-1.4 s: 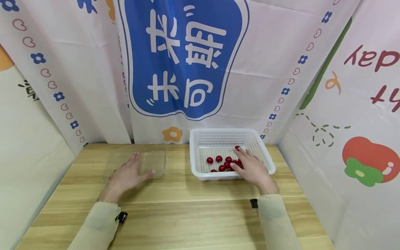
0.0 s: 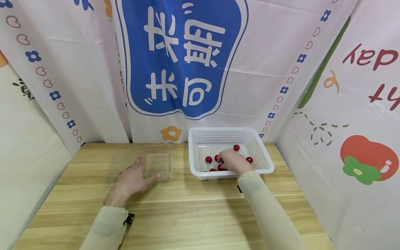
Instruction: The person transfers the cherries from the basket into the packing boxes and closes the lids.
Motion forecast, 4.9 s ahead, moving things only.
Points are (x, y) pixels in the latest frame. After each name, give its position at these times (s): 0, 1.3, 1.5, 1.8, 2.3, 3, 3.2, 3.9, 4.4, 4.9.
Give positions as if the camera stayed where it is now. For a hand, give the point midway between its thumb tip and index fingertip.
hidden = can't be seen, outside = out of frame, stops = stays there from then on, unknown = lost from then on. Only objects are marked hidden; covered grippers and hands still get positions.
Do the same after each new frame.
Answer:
red cherry: (221, 167) (221, 164) (220, 159) (216, 155) (206, 151) (185, 156) (178, 159) (169, 168) (167, 176) (167, 176)
right hand: (213, 165) (215, 165) (214, 162) (210, 157) (200, 153) (178, 157) (172, 160) (165, 169) (171, 162) (187, 154)

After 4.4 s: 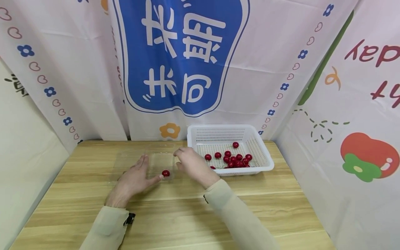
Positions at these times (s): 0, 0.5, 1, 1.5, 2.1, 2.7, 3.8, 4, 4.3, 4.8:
red cherry: (212, 167) (212, 167) (212, 167) (208, 166) (203, 165) (203, 164) (204, 157) (204, 157) stops
right hand: (171, 159) (186, 152) (195, 157) (198, 167) (198, 170) (198, 171) (196, 160) (196, 159) stops

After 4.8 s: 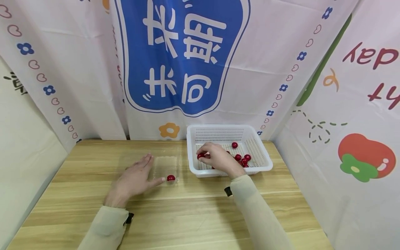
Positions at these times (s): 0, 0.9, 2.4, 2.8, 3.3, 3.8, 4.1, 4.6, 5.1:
red cherry: (201, 156) (199, 155) (198, 153) (192, 150) (182, 153) (173, 158) (171, 161) (159, 168) (159, 168)
right hand: (193, 157) (191, 157) (190, 154) (183, 151) (173, 154) (165, 158) (164, 162) (165, 162) (180, 153)

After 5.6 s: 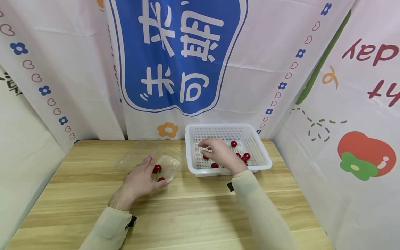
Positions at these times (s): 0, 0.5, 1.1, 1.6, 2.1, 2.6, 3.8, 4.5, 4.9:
red cherry: (215, 165) (215, 165) (215, 165) (213, 163) (209, 158) (204, 153) (188, 150) (176, 159) (171, 165)
right hand: (194, 149) (200, 158) (207, 165) (208, 166) (202, 161) (197, 156) (181, 151) (169, 160) (166, 166)

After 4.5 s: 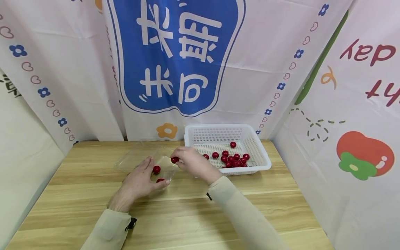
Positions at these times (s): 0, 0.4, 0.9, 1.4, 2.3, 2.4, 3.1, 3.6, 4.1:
red cherry: (175, 160) (170, 166) (170, 171) stops
right hand: (168, 161) (165, 167) (165, 168) (177, 156) (197, 153) (197, 154) (198, 158) (199, 159) (202, 162)

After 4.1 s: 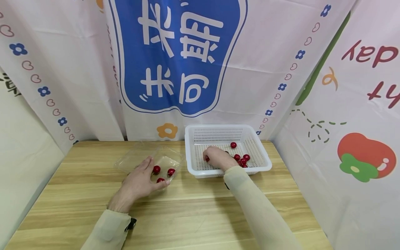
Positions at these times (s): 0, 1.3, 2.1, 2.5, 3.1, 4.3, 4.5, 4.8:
red cherry: (207, 158) (208, 154) (203, 147) (201, 144) (190, 148) (173, 161) (175, 165) (170, 169)
right hand: (202, 162) (202, 156) (195, 149) (192, 146) (182, 149) (168, 161) (168, 160) (174, 155)

